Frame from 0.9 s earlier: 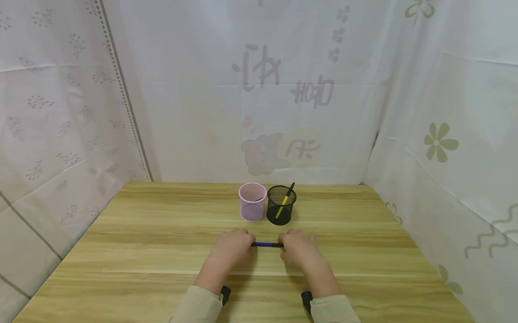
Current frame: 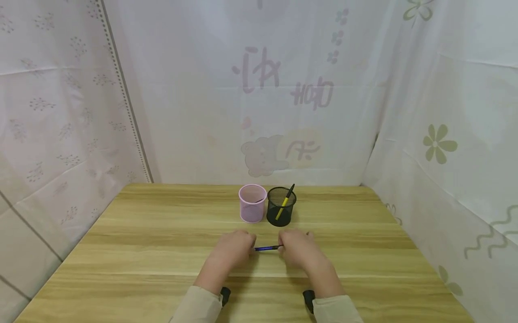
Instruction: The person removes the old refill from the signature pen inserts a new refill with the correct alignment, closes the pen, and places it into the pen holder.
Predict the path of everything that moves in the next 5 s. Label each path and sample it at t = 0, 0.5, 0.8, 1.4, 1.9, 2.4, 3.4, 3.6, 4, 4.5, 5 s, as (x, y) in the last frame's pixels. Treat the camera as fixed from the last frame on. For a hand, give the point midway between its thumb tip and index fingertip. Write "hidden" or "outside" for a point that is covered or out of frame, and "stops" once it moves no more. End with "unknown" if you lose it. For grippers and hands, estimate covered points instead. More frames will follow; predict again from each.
blue pen barrel: (261, 249) (261, 235) (263, 227) (264, 230) (264, 228) (263, 229) (263, 227) stops
black pen grip with refill: (276, 247) (280, 234) (281, 227) (281, 234) (285, 230) (285, 231) (283, 227) stops
left hand: (260, 250) (264, 239) (263, 229) (263, 232) (265, 230) (264, 232) (264, 229) stops
right hand: (289, 250) (291, 236) (294, 230) (293, 233) (299, 231) (300, 233) (295, 229) (296, 229) (294, 229) (298, 224) (299, 226)

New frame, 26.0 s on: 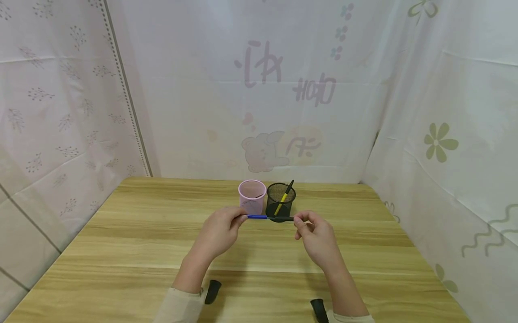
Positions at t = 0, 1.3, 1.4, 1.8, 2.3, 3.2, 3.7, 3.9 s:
blue pen barrel: (255, 216) (248, 215) (247, 215) (243, 214) (239, 214) (234, 220) stops
left hand: (256, 219) (249, 216) (249, 216) (245, 215) (241, 215) (236, 221) (236, 224) (237, 225)

